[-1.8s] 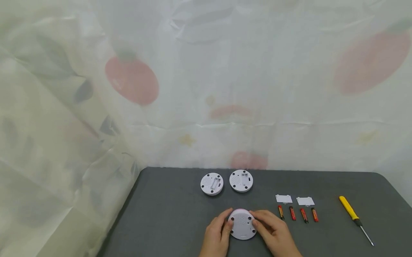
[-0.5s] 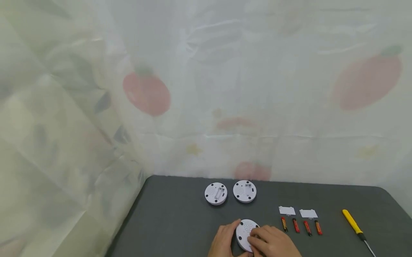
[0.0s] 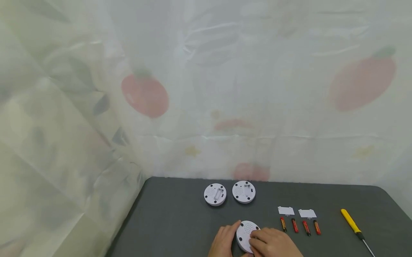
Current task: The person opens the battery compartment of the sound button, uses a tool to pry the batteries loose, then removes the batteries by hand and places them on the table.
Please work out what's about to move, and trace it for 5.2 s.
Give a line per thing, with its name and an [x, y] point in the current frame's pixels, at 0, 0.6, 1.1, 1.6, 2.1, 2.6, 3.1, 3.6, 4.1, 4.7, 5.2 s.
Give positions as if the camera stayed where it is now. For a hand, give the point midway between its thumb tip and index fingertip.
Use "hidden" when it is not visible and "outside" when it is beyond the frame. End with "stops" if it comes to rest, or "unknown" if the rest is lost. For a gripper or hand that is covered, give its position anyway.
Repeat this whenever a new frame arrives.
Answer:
white battery cover: hidden hidden [251, 239] [253, 221] [296, 201] [323, 208] [324, 213] stops
yellow-handled screwdriver: [357, 231] [357, 231] [357, 231] [357, 231] [357, 231] [357, 231] [357, 231] [357, 231] [357, 224] [335, 204] [289, 210]
right hand: [246, 248] [239, 247] [238, 256] [249, 237] [290, 211] [318, 215] [323, 218] [343, 215] [348, 227] [330, 200] [287, 205]

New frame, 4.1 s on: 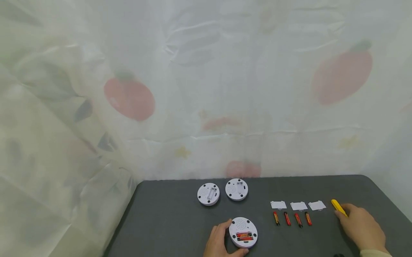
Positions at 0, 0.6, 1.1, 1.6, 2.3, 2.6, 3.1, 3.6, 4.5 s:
yellow-handled screwdriver: [344, 213] [323, 196] [279, 205] [266, 219] [271, 220] [272, 219] [277, 216] [278, 216] [272, 220]
red AAA battery: [245, 239] [245, 238] [244, 237] [244, 238] [243, 237] [243, 237] [244, 237] [250, 228] [244, 223]
red AAA battery: [244, 235] [244, 235] [243, 233] [243, 233] [242, 233] [242, 232] [243, 232] [246, 229] [244, 226]
left hand: [236, 236] [236, 235] [235, 234] [236, 234] [235, 233] [235, 233] [239, 235] [239, 245] [242, 243]
right hand: [337, 216] [320, 192] [279, 199] [261, 211] [264, 213] [266, 212] [270, 209] [271, 208] [263, 215]

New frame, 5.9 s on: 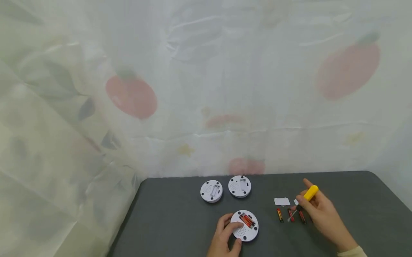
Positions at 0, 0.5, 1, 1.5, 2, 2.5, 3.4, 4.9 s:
yellow-handled screwdriver: [303, 201] [351, 198] [366, 211] [366, 210] [372, 219] stops
red AAA battery: [248, 219] [251, 223] [251, 224] [252, 224] [252, 224] [253, 226] [255, 231] [322, 212]
right hand: [298, 188] [343, 196] [361, 214] [359, 210] [308, 188] [255, 217] [248, 235] [316, 215]

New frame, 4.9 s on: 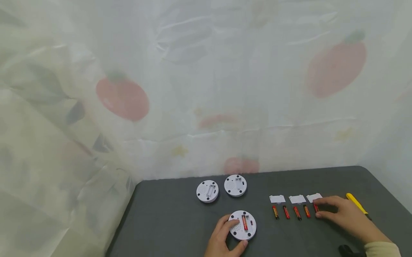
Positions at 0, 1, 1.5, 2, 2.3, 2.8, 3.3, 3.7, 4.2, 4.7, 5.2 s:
red AAA battery: [245, 223] [245, 223] [245, 223] [245, 224] [248, 226] [249, 225] [250, 224] [251, 223] [271, 209] [306, 202] [327, 208]
right hand: [311, 211] [309, 212] [286, 209] [253, 220] [243, 228] [242, 230] [243, 227] [244, 226] [265, 211] [299, 204] [320, 211]

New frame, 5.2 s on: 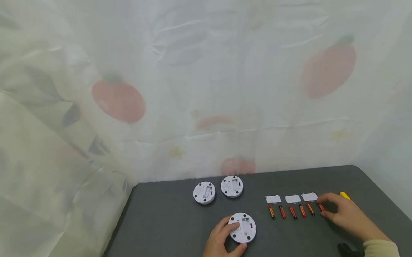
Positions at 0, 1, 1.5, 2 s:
round white sound button: [242, 228] [241, 228] [242, 228] [235, 222]
right hand: [315, 210] [274, 214] [244, 232] [237, 228]

